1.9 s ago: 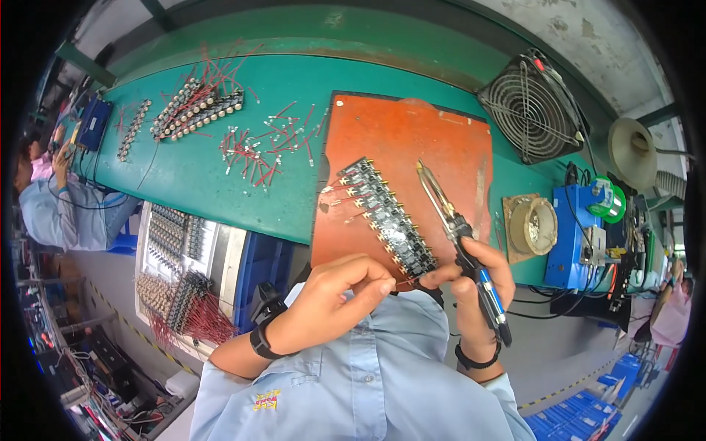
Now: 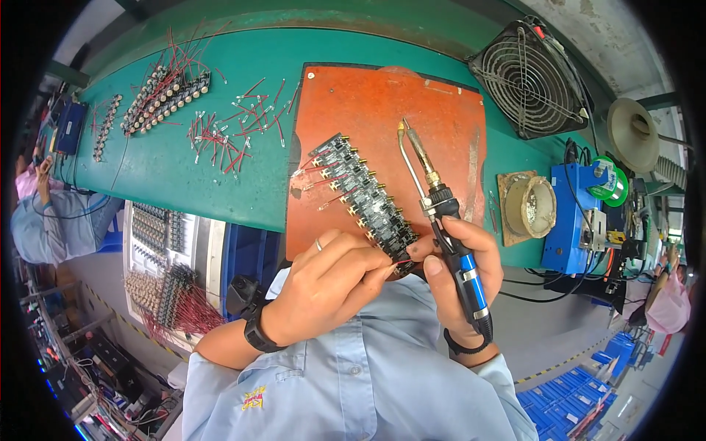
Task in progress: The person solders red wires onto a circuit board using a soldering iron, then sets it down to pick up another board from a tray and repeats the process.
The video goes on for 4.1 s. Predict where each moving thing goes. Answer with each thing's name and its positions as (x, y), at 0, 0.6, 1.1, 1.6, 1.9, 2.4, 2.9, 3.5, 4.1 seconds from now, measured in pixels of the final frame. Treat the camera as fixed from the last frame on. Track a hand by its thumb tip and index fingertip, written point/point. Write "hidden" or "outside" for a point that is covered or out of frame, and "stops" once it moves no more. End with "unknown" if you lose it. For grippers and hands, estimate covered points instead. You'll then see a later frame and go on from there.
blue and black soldering iron: (445, 215) (490, 253) (449, 261) (450, 258) (451, 256) (448, 256) (448, 254) (497, 252) (490, 230)
short red wire with LED: (403, 262) (346, 212) (356, 203) (358, 203) (356, 203) (357, 204) (357, 204) (348, 204) (339, 203)
left hand: (381, 266)/(381, 262) (342, 217)/(338, 211) (341, 217)/(339, 211) (344, 217)/(341, 211) (343, 216)/(339, 211) (345, 217)/(340, 212) (345, 217)/(340, 212) (356, 222)/(350, 201) (256, 171)/(248, 165)
right hand: (426, 262)/(444, 219) (481, 291)/(509, 241) (444, 299)/(469, 255) unknown

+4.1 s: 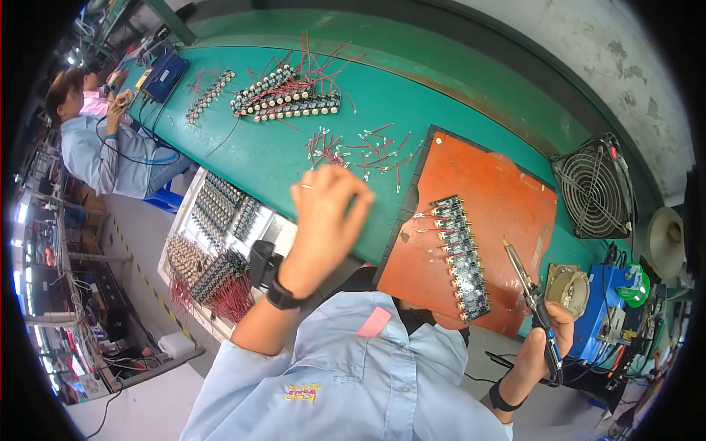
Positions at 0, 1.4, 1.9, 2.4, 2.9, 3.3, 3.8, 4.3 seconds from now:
blue and black soldering iron: (536, 306) (515, 281) (498, 276) (499, 276) (512, 282) (505, 278) (541, 305) (508, 327)
short red wire with LED: hidden (465, 301) (472, 311) (474, 308) (473, 303) (473, 308) (456, 266) (460, 265)
left hand: (367, 203)/(363, 196) (444, 304)/(452, 295) (455, 310)/(460, 303) (458, 309)/(462, 304) (453, 304)/(458, 298) (453, 307)/(455, 305) (443, 267)/(446, 264) (441, 268)/(444, 265)
right hand: (536, 334)/(546, 306) (497, 316)/(518, 284) (475, 311)/(501, 279) (477, 313)/(502, 279) (490, 319)/(514, 287) (485, 316)/(509, 283) (523, 341)/(551, 308) (497, 358)/(524, 326)

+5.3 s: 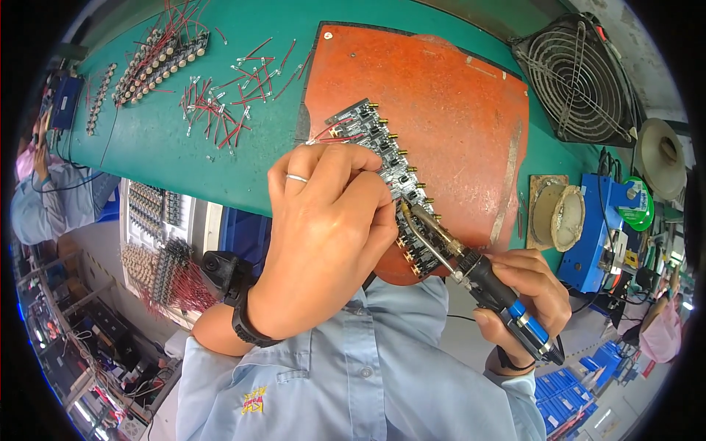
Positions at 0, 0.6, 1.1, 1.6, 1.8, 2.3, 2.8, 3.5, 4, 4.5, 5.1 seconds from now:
blue and black soldering iron: (478, 273) (519, 255) (522, 243) (510, 241) (501, 231) (468, 209) (501, 210) (487, 219) (497, 279) (481, 280) (480, 281)
short red wire with LED: (395, 202) (378, 205) (364, 208) stops
short red wire with LED: hidden hidden hidden (274, 116) (381, 225) (428, 267) (429, 263) (416, 262) (402, 216) stops
left hand: (372, 208)/(375, 205) (381, 206)/(379, 202) (292, 71)/(286, 68) (269, 124)/(272, 116) (357, 217)/(359, 214) (408, 266)/(411, 256) (406, 266)/(410, 258) (390, 263)/(395, 256) (383, 223)/(384, 221) stops
right hand: (466, 313)/(497, 267) (513, 311)/(533, 252) (515, 284)/(535, 238) (503, 290)/(523, 239) (468, 291)/(503, 235) (439, 263)/(473, 214) (465, 269)/(504, 218) (469, 276)/(506, 219) (484, 322)/(519, 276) (473, 318)/(502, 279) (472, 319)/(502, 281)

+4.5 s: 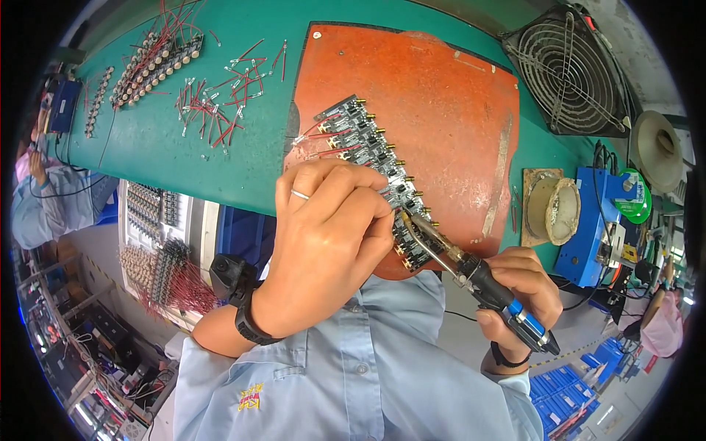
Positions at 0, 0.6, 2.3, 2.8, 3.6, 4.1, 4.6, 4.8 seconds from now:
blue and black soldering iron: (474, 275) (473, 276) (478, 274) (489, 276) (528, 244) (523, 245) (455, 230) (451, 220)
long black circuit board strip: (384, 179) (384, 179) (384, 179) (385, 181) (376, 162) stops
short red wire with LED: (394, 211) (395, 210) (397, 209) (397, 210) (354, 198) stops
left hand: (373, 218)/(374, 217) (372, 216)/(376, 216) (376, 216)/(379, 211) (379, 217)/(378, 212) (288, 88)/(280, 82) (273, 74)/(265, 74) (364, 286)/(363, 282) (385, 289)/(388, 281)
right hand: (468, 313)/(496, 273) (466, 314)/(495, 275) (474, 314)/(499, 270) (483, 317)/(512, 271) (524, 282)/(538, 237) (519, 280)/(533, 236) (439, 287)/(462, 229) (427, 273)/(452, 230)

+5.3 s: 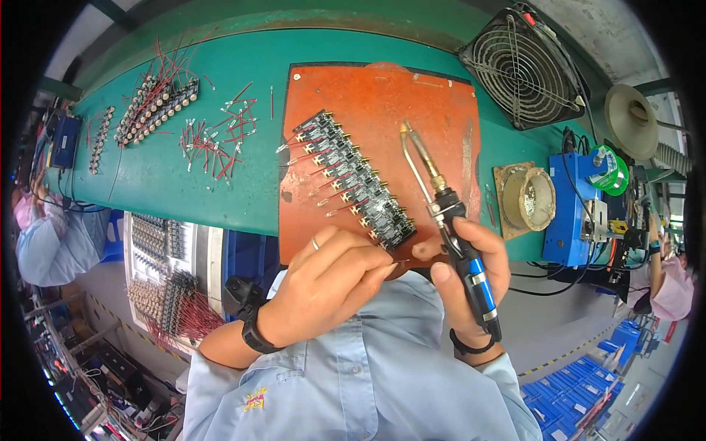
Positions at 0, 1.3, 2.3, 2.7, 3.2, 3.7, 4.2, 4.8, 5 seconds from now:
blue and black soldering iron: (449, 212) (460, 269) (484, 263) (488, 245) (492, 240) (490, 233) (450, 214) (435, 204) (434, 208)
short red wire with LED: (404, 261) (374, 214) (375, 212) (364, 217) (350, 222) stops
short red wire with LED: hidden hidden hidden hidden hidden (285, 146) (396, 247) (405, 259) (405, 263)
left hand: (384, 269)/(385, 261) (356, 222)/(357, 216) (358, 222)/(358, 216) (358, 218)/(359, 214) (267, 91)/(259, 91) (276, 143)/(283, 137) (365, 241)/(365, 243) (389, 267)/(389, 255) (392, 267)/(395, 258)
right hand: (429, 272)/(447, 227) (456, 306)/(480, 265) (462, 305)/(487, 257) (482, 293)/(505, 243) (492, 278)/(508, 235) (492, 274)/(505, 228) (433, 269)/(446, 223) (416, 258)/(435, 211) (412, 256)/(429, 216)

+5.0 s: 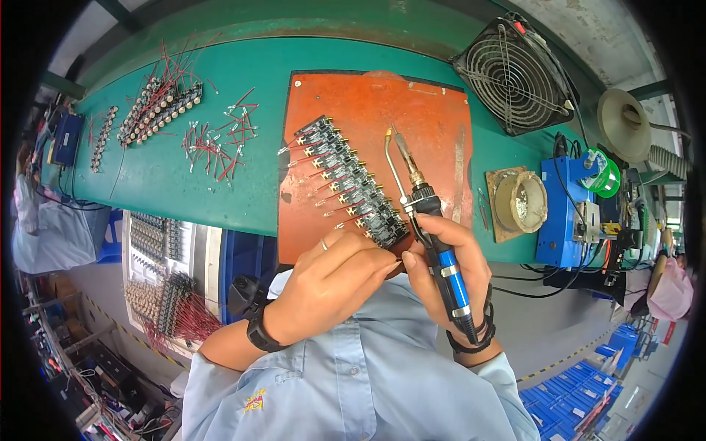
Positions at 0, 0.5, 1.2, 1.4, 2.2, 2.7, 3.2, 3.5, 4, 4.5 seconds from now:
blue and black soldering iron: (427, 208) (441, 213) (483, 228) (478, 265) (451, 276) stops
short red wire with LED: (399, 261) (393, 255) (372, 231) (373, 227) stops
left hand: (387, 266)/(389, 256) (377, 261)/(373, 251) (360, 243)/(358, 237) (357, 236)/(359, 232) (358, 235)/(358, 233) unknown
right hand: (406, 256)/(423, 216) (426, 264)/(440, 222) (468, 272)/(490, 224) (470, 306)/(496, 259) (449, 310)/(467, 271) (458, 312)/(477, 269) (452, 308)/(470, 266) (453, 308)/(470, 266) (461, 315)/(477, 269) (455, 311)/(473, 268)

